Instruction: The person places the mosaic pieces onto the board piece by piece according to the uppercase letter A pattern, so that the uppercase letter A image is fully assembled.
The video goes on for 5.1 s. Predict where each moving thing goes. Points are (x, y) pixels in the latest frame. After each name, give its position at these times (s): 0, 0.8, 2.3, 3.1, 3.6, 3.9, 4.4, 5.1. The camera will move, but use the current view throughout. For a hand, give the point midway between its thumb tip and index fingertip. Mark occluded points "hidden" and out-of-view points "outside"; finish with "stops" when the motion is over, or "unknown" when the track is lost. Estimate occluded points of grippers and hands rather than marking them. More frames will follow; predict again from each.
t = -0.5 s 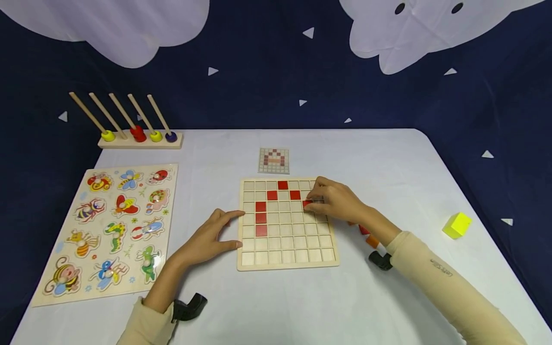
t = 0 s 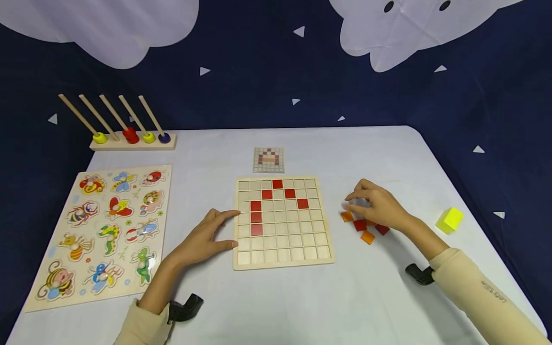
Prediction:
red square mosaic tile: (382, 229) (382, 226) (330, 215) (304, 214) stops
right hand: (347, 206) (384, 230) (332, 218) (305, 217) (309, 215) (331, 216) (361, 227) (358, 225)

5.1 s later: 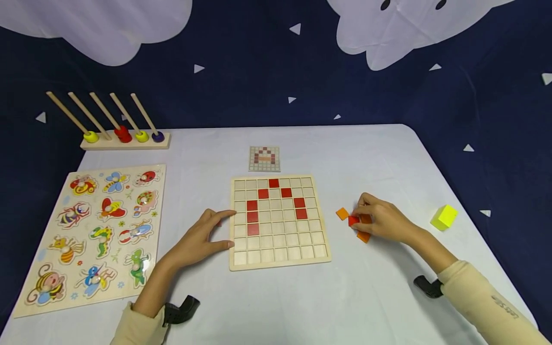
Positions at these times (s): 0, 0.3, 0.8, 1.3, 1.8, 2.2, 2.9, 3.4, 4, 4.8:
red square mosaic tile: (354, 220) (345, 219) (316, 222) (303, 224) stops
orange square mosaic tile: (342, 214) (342, 214) hidden hidden hidden hidden (343, 214) (339, 214) (306, 212) (275, 213)
right hand: (354, 224) (347, 221) (316, 225) (304, 227) (303, 229) (322, 215) (346, 216) (344, 217) (310, 215) (278, 215)

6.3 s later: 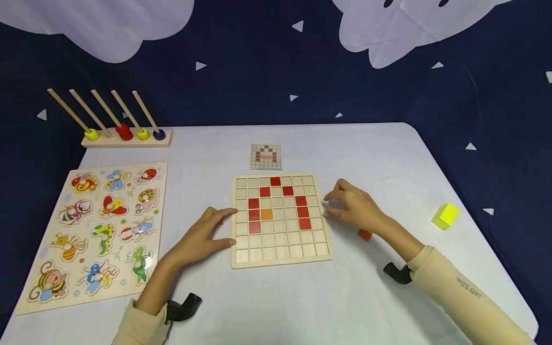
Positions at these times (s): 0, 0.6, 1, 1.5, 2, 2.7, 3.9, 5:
orange square mosaic tile: hidden (367, 217) (362, 213) (325, 207) (300, 211) (278, 213) stops
orange square mosaic tile: (366, 234) (366, 234) (366, 234) (366, 234) (366, 234) (366, 234) hidden (342, 220)
right hand: (326, 208) (370, 218) (364, 216) (327, 212) (300, 213) (279, 216) (358, 231) (343, 223)

